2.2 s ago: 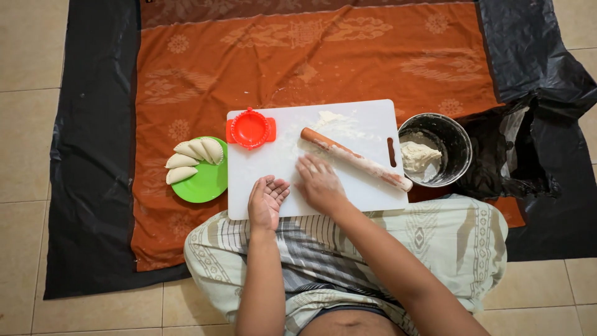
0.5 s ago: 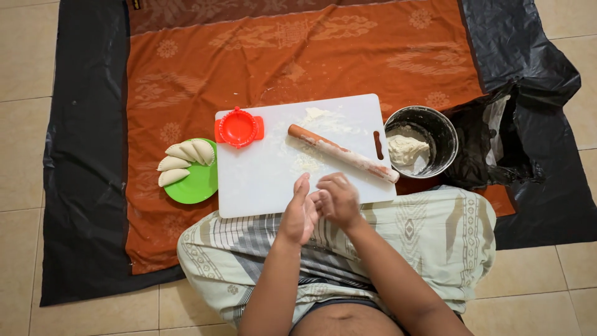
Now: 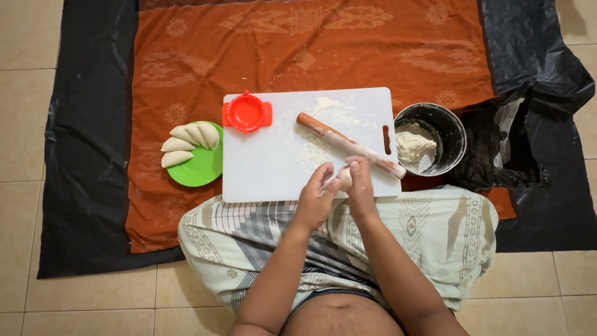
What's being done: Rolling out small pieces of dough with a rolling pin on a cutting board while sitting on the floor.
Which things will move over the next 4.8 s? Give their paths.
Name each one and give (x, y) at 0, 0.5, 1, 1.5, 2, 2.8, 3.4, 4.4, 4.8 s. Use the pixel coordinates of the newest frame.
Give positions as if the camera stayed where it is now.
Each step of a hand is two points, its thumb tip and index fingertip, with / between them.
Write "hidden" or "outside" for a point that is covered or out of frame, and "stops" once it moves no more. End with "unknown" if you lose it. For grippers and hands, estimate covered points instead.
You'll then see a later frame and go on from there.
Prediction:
small dough ball: (344, 178) (342, 178) (340, 178) (334, 171) (315, 182) (342, 179) (311, 183) (288, 164) (304, 160)
left hand: (339, 181)/(331, 164) (319, 149)/(323, 163) (329, 162)/(329, 152) (341, 171)/(335, 151) (309, 161)/(320, 172) (337, 174)/(335, 166) (301, 160)/(315, 175) (277, 155)/(290, 150) (295, 153)/(307, 139)
right hand: (358, 162)/(349, 161) (333, 173)/(333, 163) (349, 164)/(336, 170) (366, 164)/(342, 148) (336, 193)/(324, 175) (358, 162)/(341, 160) (331, 186)/(316, 176) (423, 134)/(419, 134) (424, 150)/(435, 138)

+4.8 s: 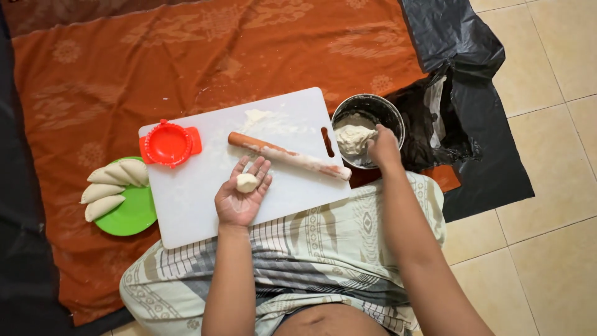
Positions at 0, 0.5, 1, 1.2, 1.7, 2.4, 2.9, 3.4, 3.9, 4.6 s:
right hand: (370, 139)/(378, 125) (364, 140)/(369, 132) (367, 133)/(369, 127) (369, 131)/(371, 127) (374, 123)/(376, 126) (362, 131)/(364, 125) (378, 122)/(383, 114) (367, 127)/(370, 120) (375, 123)/(385, 115) (366, 127)/(370, 122)

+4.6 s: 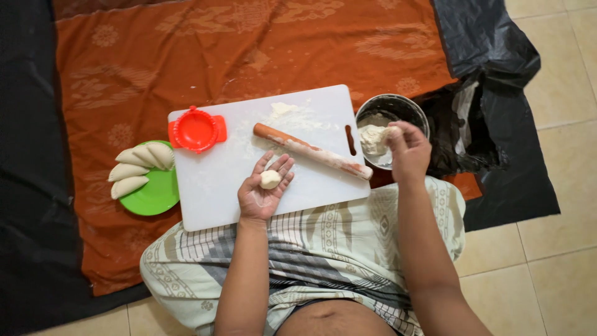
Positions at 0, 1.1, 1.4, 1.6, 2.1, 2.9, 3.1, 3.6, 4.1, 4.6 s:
small dough ball: (270, 179) (263, 181) (263, 189) (257, 188) (305, 186) (273, 174) (267, 170) (267, 175) (268, 182) (268, 182)
clear plastic bag of flour: (465, 112) (465, 112) (465, 112) (465, 112) (465, 112) (463, 104) (462, 104) (525, 121) (441, 142) (280, 184)
small scrap of dough: (392, 133) (270, 175) hidden hidden hidden hidden hidden hidden hidden hidden
left hand: (258, 177)/(270, 153) (260, 182)/(271, 159) (263, 177)/(267, 173) (270, 179)/(269, 183) (272, 182)/(278, 175) (273, 175)/(269, 155) (265, 172)/(266, 150) (264, 161)/(256, 149) (324, 192)/(302, 155) (247, 222)/(249, 179)
right hand: (391, 129)/(395, 125) (263, 198)/(263, 175) (285, 197)/(279, 187) (292, 193)/(288, 183) (288, 178)/(301, 184) (461, 120)/(469, 119) (462, 125)/(461, 121) (534, 118)/(529, 117) (445, 157)/(444, 148) (302, 154)/(301, 151)

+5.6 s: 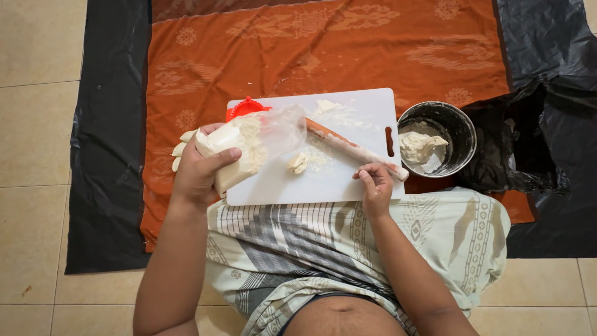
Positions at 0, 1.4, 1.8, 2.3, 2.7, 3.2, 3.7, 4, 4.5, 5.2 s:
clear plastic bag of flour: (247, 147) (258, 139) (275, 133) (304, 131) (314, 130) (291, 122) (285, 118) (280, 114) (307, 125) (323, 135)
wooden rolling pin: (353, 148) (353, 148) (353, 148) (351, 152) (350, 153) (343, 150) (342, 148) (340, 147) (341, 151) (345, 153)
left hand: (243, 150)/(227, 125) (257, 140)/(239, 112) (282, 135)/(261, 107) (309, 136)/(289, 106) (317, 137)/(298, 106) (294, 120)/(271, 95) (286, 113)/(263, 91) (283, 111)/(259, 89) (311, 127)/(288, 99) (329, 140)/(307, 107)
right hand: (363, 170)/(362, 171) (354, 172)/(356, 172) (369, 171)/(373, 169) (365, 166)/(371, 160) (359, 167)/(369, 160) (359, 167)/(366, 160) (359, 168)/(363, 163) (356, 170)/(370, 158) (357, 170)/(366, 159) (359, 166)/(372, 158)

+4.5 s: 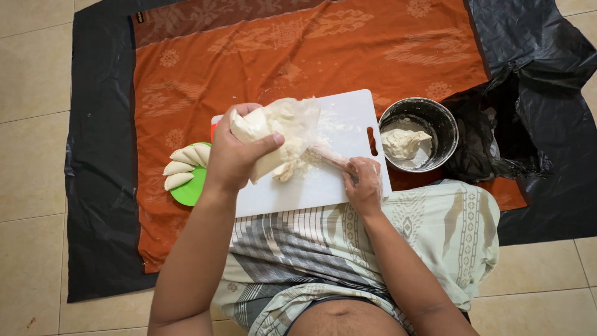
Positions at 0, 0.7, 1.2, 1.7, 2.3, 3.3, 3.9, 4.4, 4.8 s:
clear plastic bag of flour: (275, 135) (290, 143) (289, 141) (276, 137) (236, 164) (224, 192) (246, 184) (249, 179) (249, 186)
wooden rolling pin: (326, 155) (329, 156) (329, 157) (325, 155) (322, 154) (314, 150) (316, 150) stops
left hand: (282, 136)/(259, 111) (301, 147)/(277, 117) (301, 143)/(277, 113) (287, 134)/(260, 106) (207, 178)/(206, 139) (210, 222)/(190, 184) (235, 211)/(211, 173) (237, 203)/(217, 164) (242, 224)/(219, 179)

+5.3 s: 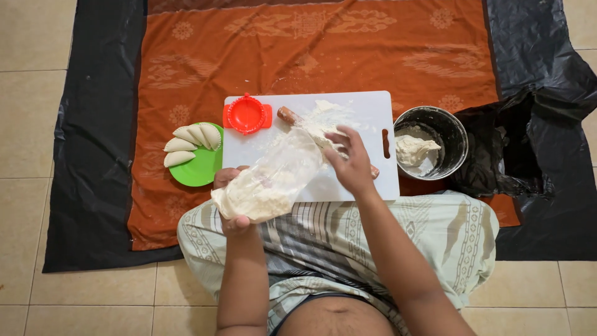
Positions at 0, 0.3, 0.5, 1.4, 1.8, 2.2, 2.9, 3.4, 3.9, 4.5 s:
clear plastic bag of flour: (268, 182) (262, 176) (271, 162) (284, 141) (286, 130) (298, 135) (323, 126) (368, 157) (531, 132) (499, 138)
left hand: (249, 222)/(235, 173) (241, 213)/(228, 171) (250, 197)/(240, 166) (252, 183)/(265, 149) (254, 163)/(276, 132) (284, 156)/(278, 135) (304, 138)/(313, 135) (329, 147)/(323, 144) (349, 167)/(348, 166) (335, 161)/(336, 163)
right hand: (324, 150)/(338, 127) (305, 130)/(308, 104) (301, 111)/(302, 94) (318, 144)/(332, 120) (297, 145)/(294, 149) (319, 149)/(318, 155) (348, 144)/(343, 129) (391, 146)/(388, 142) (567, 126)/(563, 132) (506, 146)/(515, 139)

